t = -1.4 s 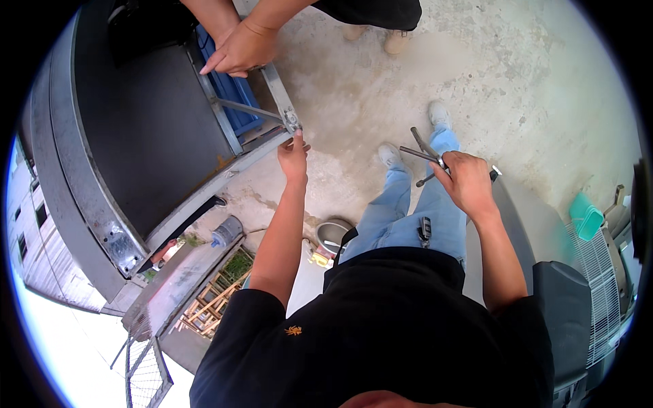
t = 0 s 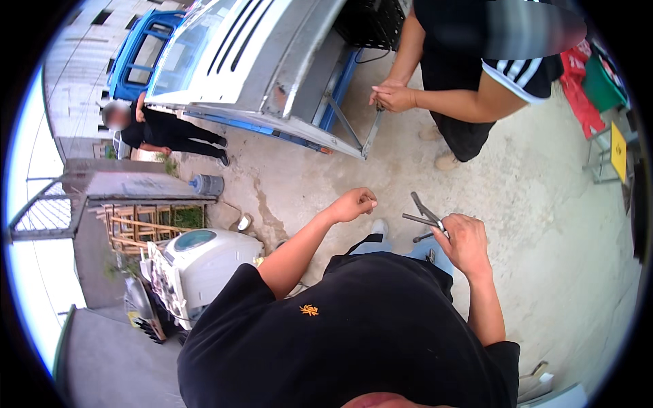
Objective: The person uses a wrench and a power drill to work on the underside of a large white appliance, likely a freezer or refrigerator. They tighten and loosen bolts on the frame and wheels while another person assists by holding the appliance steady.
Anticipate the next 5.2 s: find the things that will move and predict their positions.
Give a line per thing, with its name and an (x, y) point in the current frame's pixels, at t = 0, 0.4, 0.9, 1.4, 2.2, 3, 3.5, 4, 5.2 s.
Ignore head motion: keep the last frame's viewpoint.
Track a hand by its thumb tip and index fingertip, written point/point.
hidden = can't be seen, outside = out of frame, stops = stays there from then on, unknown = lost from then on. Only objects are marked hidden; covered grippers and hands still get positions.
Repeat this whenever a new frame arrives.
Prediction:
large adjustable wrench: (440, 226) (396, 173) (434, 166) (375, 136) (353, 135) (356, 132) (350, 130) (351, 133) (351, 127)
T-handle socket wrench: (426, 224) (403, 194) (441, 196) (419, 129) (439, 135) (379, 160) (363, 171) (346, 194) (338, 180)
left hand: (374, 201)/(372, 201) (315, 143)/(321, 139) (345, 203)/(354, 189) (363, 119)/(362, 120) (334, 118)/(334, 121) (345, 113)/(338, 121) (341, 112)/(333, 117) (319, 161)/(327, 159) (307, 194)/(301, 192)
right hand: (436, 227)/(450, 231) (436, 183)/(456, 195) (510, 204)/(498, 221) (421, 166)/(418, 174) (399, 153)/(394, 162) (393, 147)/(392, 157) (381, 148)/(380, 160) (368, 162)/(373, 168) (378, 144)/(374, 152)

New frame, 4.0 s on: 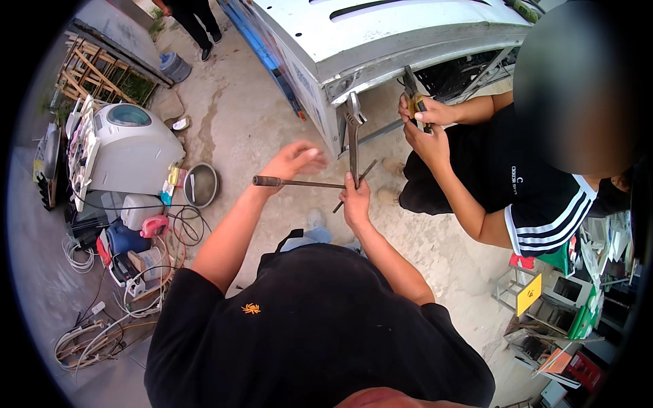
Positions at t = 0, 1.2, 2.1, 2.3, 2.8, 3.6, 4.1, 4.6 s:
large adjustable wrench: (353, 138) (358, 133) (359, 136) (357, 134) (361, 136) (368, 139) (386, 138) (374, 139)
T-handle socket wrench: (309, 185) (316, 174) (317, 174) (318, 168) (317, 183) (343, 229) (353, 233) (343, 228)
left hand: (317, 151)/(322, 151) (285, 173)/(280, 165) (284, 167)/(279, 160) (286, 153)/(281, 145) (291, 189)/(276, 188) (346, 264)/(338, 263) (353, 262)/(344, 275) (338, 249)/(324, 272)
right hand: (349, 174)/(347, 179) (367, 165)/(358, 169) (372, 164)/(369, 174) (373, 164)/(371, 179) (390, 171)/(370, 173) (375, 166)/(361, 169) (386, 173)/(371, 173) (374, 167)/(361, 172)

